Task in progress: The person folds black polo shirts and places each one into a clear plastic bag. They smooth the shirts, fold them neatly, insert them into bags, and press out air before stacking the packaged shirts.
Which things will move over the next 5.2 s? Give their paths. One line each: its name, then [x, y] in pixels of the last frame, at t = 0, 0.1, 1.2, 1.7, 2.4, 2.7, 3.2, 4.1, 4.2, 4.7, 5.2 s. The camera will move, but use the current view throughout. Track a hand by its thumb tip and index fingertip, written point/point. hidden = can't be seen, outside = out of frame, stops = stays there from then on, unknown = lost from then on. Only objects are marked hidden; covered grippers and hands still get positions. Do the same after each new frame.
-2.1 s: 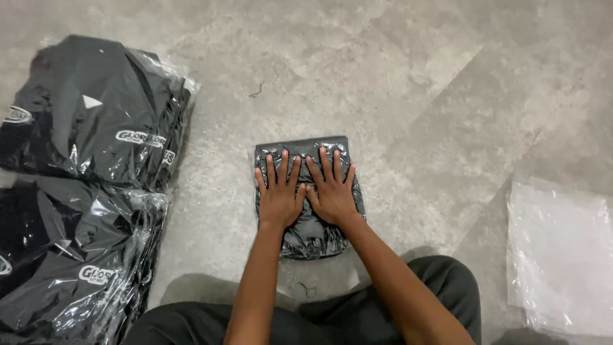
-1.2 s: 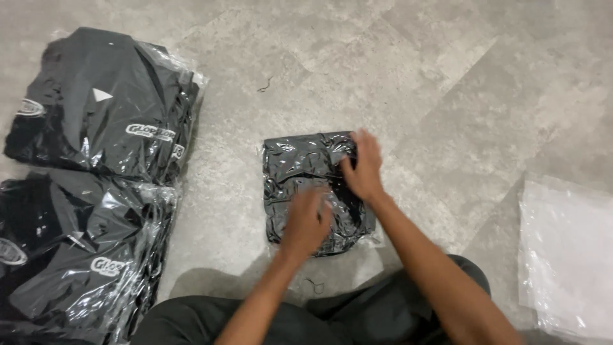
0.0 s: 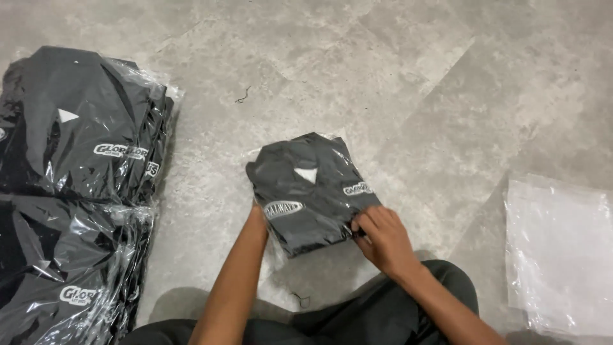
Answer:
black polo shirt packed in clear plastic: [311, 194] [312, 197] [303, 196] [303, 195] [304, 199] [296, 216] [112, 281] outside outside outside outside
left hand: [297, 187]/[301, 167] [289, 190]/[293, 170] [304, 197]/[295, 170] [303, 197]/[295, 170] [266, 201]/[243, 194] [258, 198]/[249, 195] [82, 227]/[74, 218] outside outside outside outside
right hand: [354, 233]/[355, 229] [355, 237]/[357, 235] [302, 194]/[304, 164] [302, 194]/[303, 165] [339, 177]/[365, 171] [327, 197]/[333, 191] [188, 223]/[203, 216] outside outside outside [54, 313]/[43, 274]

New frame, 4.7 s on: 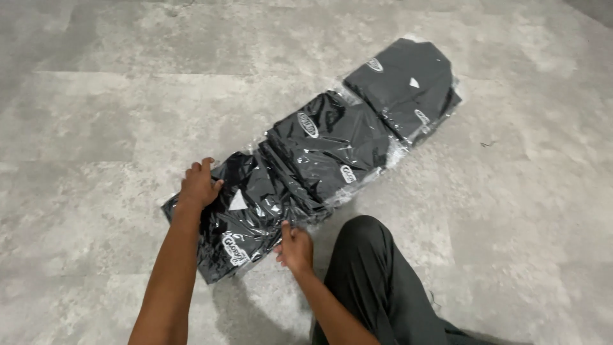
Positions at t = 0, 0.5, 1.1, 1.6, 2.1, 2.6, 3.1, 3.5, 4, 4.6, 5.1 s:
black polo shirt packed in clear plastic: [238, 216] [228, 207] hidden hidden hidden hidden hidden hidden hidden hidden hidden
left hand: [222, 180]/[211, 162] [319, 151]/[319, 125] outside outside outside outside outside outside outside outside outside
right hand: [285, 222]/[281, 240] [366, 176]/[375, 154] outside outside outside outside outside outside outside outside outside

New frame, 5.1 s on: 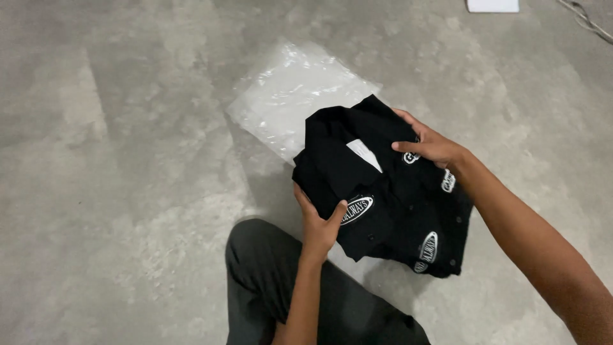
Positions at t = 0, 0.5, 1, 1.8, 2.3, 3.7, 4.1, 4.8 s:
folded black polo shirt: [369, 177] [188, 176] [108, 281] [126, 292] [112, 289] stops
clear plastic bag: hidden hidden hidden hidden [307, 108] [307, 107] [281, 113] [189, 207]
left hand: [344, 202]/[296, 176] [150, 216]/[78, 189] [82, 330]/[14, 333] [86, 334]/[37, 344] [236, 178]/[228, 165] [271, 120]/[269, 109] [257, 117]/[255, 102] [154, 221]/[160, 217]
right hand: [395, 147]/[390, 110] [203, 137]/[187, 98] [102, 255]/[78, 224] [154, 231]/[143, 208] [275, 156]/[279, 137] [293, 117]/[290, 120] [274, 146]/[270, 142] [181, 248]/[178, 246]

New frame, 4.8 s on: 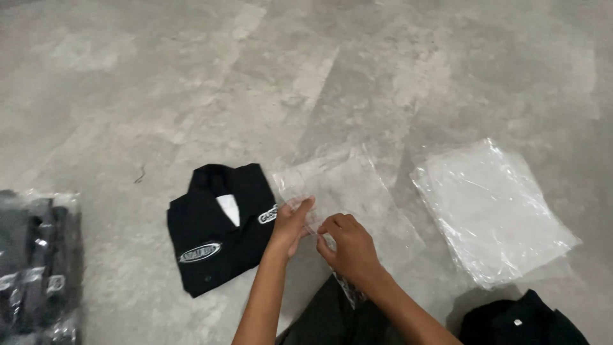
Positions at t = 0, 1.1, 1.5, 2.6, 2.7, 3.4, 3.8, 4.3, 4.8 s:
folded black polo shirt: [225, 228] [225, 228] [225, 228] [241, 219] [242, 221] [300, 200] [310, 189] [314, 178] [314, 200]
clear plastic bag: [347, 209] [172, 268] [158, 267] [137, 273] [137, 273] [157, 254] [165, 240] stops
left hand: [312, 197]/[311, 196] [172, 214]/[175, 196] [193, 231]/[194, 222] [197, 255]/[190, 244] [193, 255]/[189, 244] [237, 219]/[232, 205] [271, 188]/[264, 182] [257, 214]/[268, 194] [280, 200]/[269, 198]
right hand: [320, 236]/[321, 233] [239, 230]/[253, 206] [231, 242]/[236, 232] [240, 201]/[269, 196] [247, 208]/[269, 199] [313, 186]/[324, 173] [326, 176]/[334, 169] [346, 175]/[345, 169] [355, 176]/[359, 183]

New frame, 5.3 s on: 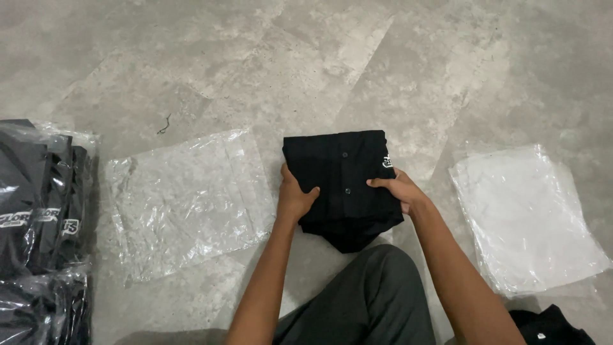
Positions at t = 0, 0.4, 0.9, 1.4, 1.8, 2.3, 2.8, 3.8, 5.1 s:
folded black polo shirt: [343, 187] [339, 185] [346, 189] [346, 188] [345, 190] [347, 190] [343, 192] [341, 192] [274, 227]
clear plastic bag: [188, 204] [188, 204] [188, 204] [188, 204] [188, 204] [178, 206] [202, 196] [199, 194] [152, 180]
left hand: [317, 186]/[287, 161] [324, 184]/[296, 152] [349, 200]/[327, 147] [347, 200]/[332, 151] [341, 199]/[326, 155] [241, 215]/[217, 197] [239, 238]/[234, 217] [234, 229]/[232, 229] [199, 190]/[203, 191]
right hand: [363, 182]/[369, 172] [354, 177]/[365, 145] [326, 172]/[365, 149] [322, 194]/[364, 152] [325, 196]/[362, 152] [328, 194]/[365, 151] [317, 198]/[359, 154] [323, 194]/[351, 149] [264, 246]/[264, 191]

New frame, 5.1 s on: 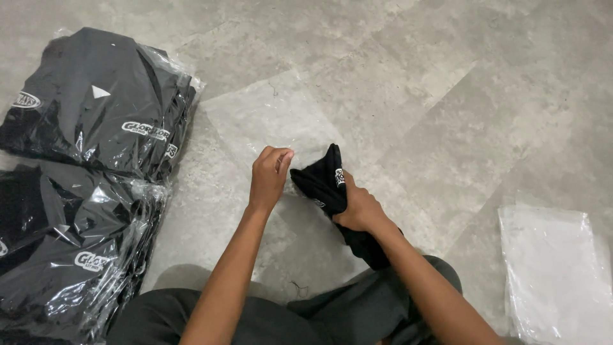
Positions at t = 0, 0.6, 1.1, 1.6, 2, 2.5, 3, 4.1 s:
folded black polo shirt: [343, 206] [345, 209] [339, 195] [332, 193] [330, 187] [300, 171] [299, 172] [276, 153]
clear plastic bag: [273, 129] [277, 129] [264, 117] [255, 111] [255, 119] [253, 128] [256, 145] [250, 137]
left hand: [291, 153]/[291, 155] [286, 158]/[289, 162] [290, 163]/[289, 165] [275, 165]/[276, 166] [276, 172]/[279, 169] [281, 179]/[284, 176] [288, 212]/[247, 207] [288, 207]/[275, 190]
right hand: [333, 219]/[341, 173] [336, 218]/[349, 177] [334, 205]/[333, 161] [327, 207]/[319, 159] [325, 203]/[317, 162] [300, 177]/[304, 175] [296, 177]/[305, 161] [273, 160]/[279, 140]

